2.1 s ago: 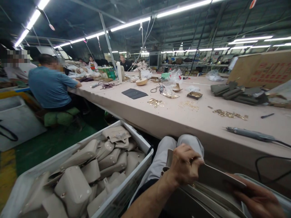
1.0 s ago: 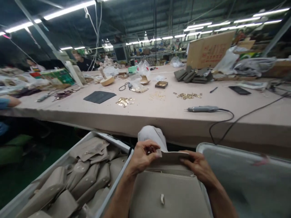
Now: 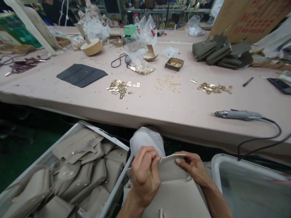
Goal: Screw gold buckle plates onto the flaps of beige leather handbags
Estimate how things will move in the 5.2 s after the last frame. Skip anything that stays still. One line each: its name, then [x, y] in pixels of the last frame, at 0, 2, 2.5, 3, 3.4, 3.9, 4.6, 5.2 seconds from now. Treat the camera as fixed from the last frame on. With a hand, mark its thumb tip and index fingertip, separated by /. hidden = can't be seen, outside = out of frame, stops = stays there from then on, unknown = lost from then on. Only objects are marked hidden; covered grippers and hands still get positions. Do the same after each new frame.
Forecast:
beige leather handbag: [170, 195] hidden hidden hidden [190, 205] [190, 208] [189, 208] [187, 205]
gold buckle frame: hidden [208, 84] [200, 103] [198, 124] [199, 155] [186, 166] [184, 166] [183, 165]
right hand: [177, 160]/[173, 157] [211, 87]/[210, 87] [202, 102]/[201, 101] [202, 122]/[196, 120] [201, 151]/[196, 147] [186, 159]/[183, 160] stops

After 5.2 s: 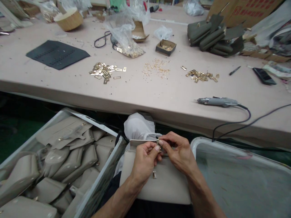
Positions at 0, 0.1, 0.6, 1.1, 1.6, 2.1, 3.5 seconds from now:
gold buckle frame: [159, 146] [159, 146] [161, 146] [159, 147] [161, 140] [161, 140] [158, 137]
left hand: [162, 146]/[162, 151] [162, 145]/[162, 152] [162, 144]/[164, 154] [159, 143]/[157, 150] [162, 140]/[163, 134] [162, 138]/[163, 137] [159, 138]/[159, 137]
right hand: [160, 142]/[159, 142] [161, 141]/[158, 141] [160, 140]/[159, 141] [163, 150]/[158, 145] [162, 138]/[159, 135] [162, 136]/[159, 134] [159, 135]/[157, 131]

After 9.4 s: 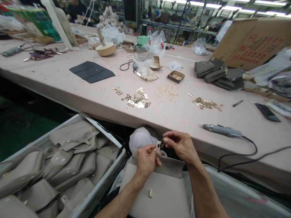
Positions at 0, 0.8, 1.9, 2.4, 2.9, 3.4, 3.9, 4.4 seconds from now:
beige leather handbag: [157, 191] [155, 195] [155, 195] [155, 194] [156, 192] [155, 191] [155, 192] [161, 169]
gold buckle backing plate: [162, 143] [160, 152] [161, 152] [161, 152] [160, 150] stops
left hand: [158, 148]/[160, 147] [160, 152]/[162, 148] [161, 153]/[162, 147] [161, 154]/[161, 147] [160, 152]/[161, 147] [161, 152]/[161, 147] [161, 152]/[160, 148] [161, 147]/[163, 153]
right hand: [164, 140]/[163, 137] [160, 144]/[160, 144] [163, 145]/[160, 145] [163, 145]/[160, 146] [163, 144]/[160, 144] [163, 145]/[161, 147] [161, 145]/[161, 147] [163, 141]/[162, 143]

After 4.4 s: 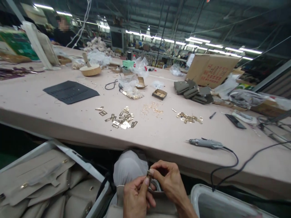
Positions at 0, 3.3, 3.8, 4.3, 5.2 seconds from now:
beige leather handbag: [152, 209] hidden hidden hidden outside
gray corded electric screwdriver: [206, 143] [166, 115] [166, 114] [171, 117] [188, 166]
right hand: [151, 168]/[151, 170] [166, 107]/[166, 110] [164, 108]/[166, 110] [169, 109]/[171, 111] [174, 159]/[177, 163]

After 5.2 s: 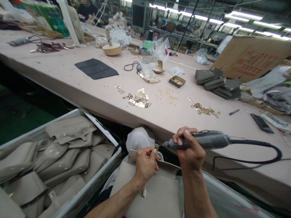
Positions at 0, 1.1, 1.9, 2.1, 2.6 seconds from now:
gray corded electric screwdriver: [198, 140] [184, 139] [185, 137] [184, 137] [188, 146]
right hand: [185, 132]/[187, 137] [164, 136]/[169, 141] [166, 132]/[169, 137] [166, 131]/[169, 137] [168, 141]/[170, 147]

